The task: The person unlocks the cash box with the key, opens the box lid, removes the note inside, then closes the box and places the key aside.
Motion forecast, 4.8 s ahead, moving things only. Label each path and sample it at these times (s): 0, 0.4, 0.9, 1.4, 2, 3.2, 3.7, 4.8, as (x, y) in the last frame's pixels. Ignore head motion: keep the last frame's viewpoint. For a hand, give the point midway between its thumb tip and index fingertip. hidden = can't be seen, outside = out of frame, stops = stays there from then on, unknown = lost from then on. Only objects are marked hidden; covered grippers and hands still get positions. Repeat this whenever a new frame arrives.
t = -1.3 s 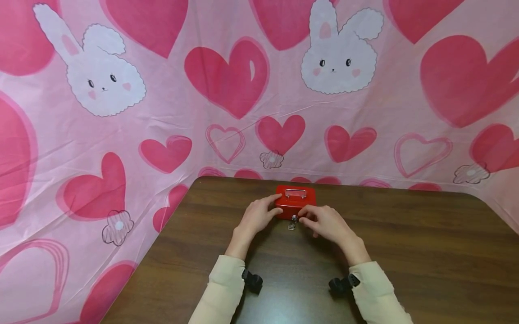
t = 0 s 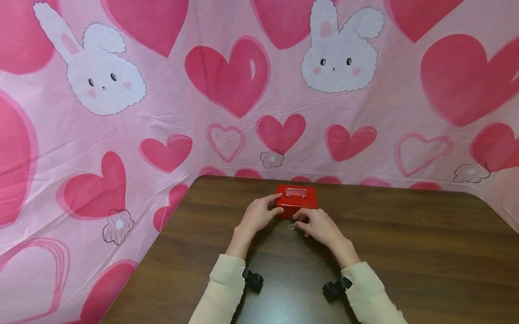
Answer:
right hand: (294, 224) (296, 225) (298, 226) (298, 226) (302, 215) (311, 205) stops

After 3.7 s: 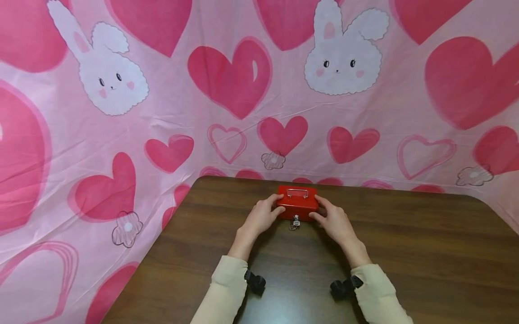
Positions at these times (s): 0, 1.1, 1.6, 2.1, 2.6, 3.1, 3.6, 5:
left hand: (284, 204) (280, 201) (280, 197) (279, 194) (278, 193) (279, 190) (278, 188) (280, 180)
right hand: (314, 206) (314, 203) (316, 204) (316, 199) (316, 198) (315, 196) (315, 193) (317, 181)

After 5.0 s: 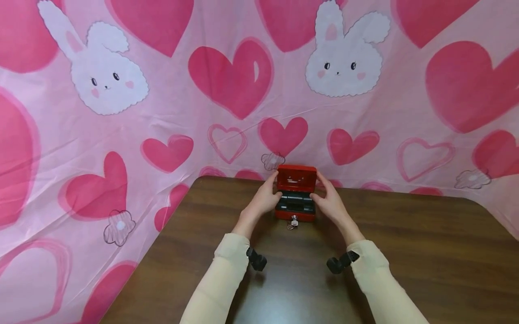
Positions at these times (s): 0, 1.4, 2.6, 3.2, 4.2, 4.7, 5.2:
left hand: (280, 181) (277, 204) (278, 209) stops
right hand: (317, 183) (313, 204) stops

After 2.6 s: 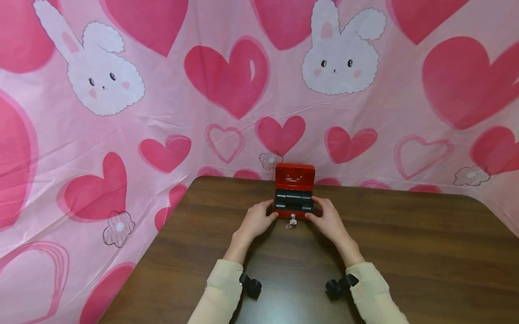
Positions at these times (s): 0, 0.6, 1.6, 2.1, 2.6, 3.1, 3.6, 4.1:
black plastic coin tray: (294, 201) (294, 201) (294, 200) (294, 199) (294, 199) (296, 198) (302, 197) (308, 198)
right hand: (311, 207) (310, 207) (307, 207) (307, 207) (309, 206) (313, 204) (319, 203) (326, 203)

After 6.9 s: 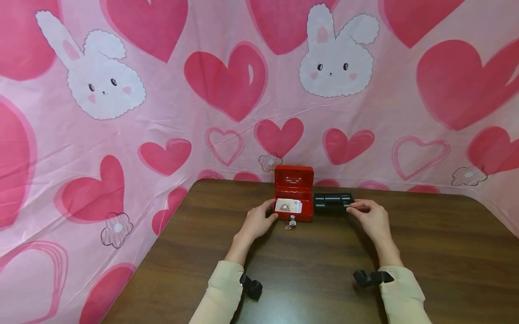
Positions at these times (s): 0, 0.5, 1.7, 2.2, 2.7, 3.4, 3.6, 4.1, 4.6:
right hand: (352, 208) (352, 209) (350, 213) (353, 210) (352, 206) (347, 204) (344, 205) (339, 204) (331, 204)

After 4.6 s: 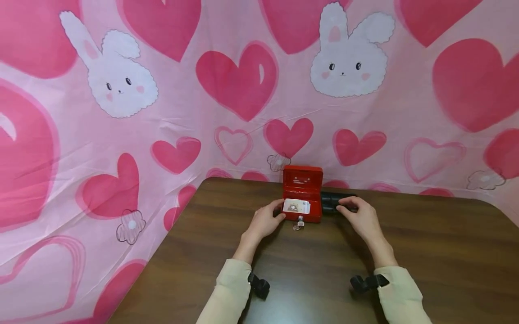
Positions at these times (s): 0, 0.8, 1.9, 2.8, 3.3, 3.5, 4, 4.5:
white paper note with a gold emblem: (294, 206) (294, 206) (294, 206) (293, 205) (293, 203) (293, 202) (296, 197) (303, 200)
right hand: (341, 206) (323, 204) (306, 207) (300, 203) (302, 199) (302, 197) (306, 192) (315, 195)

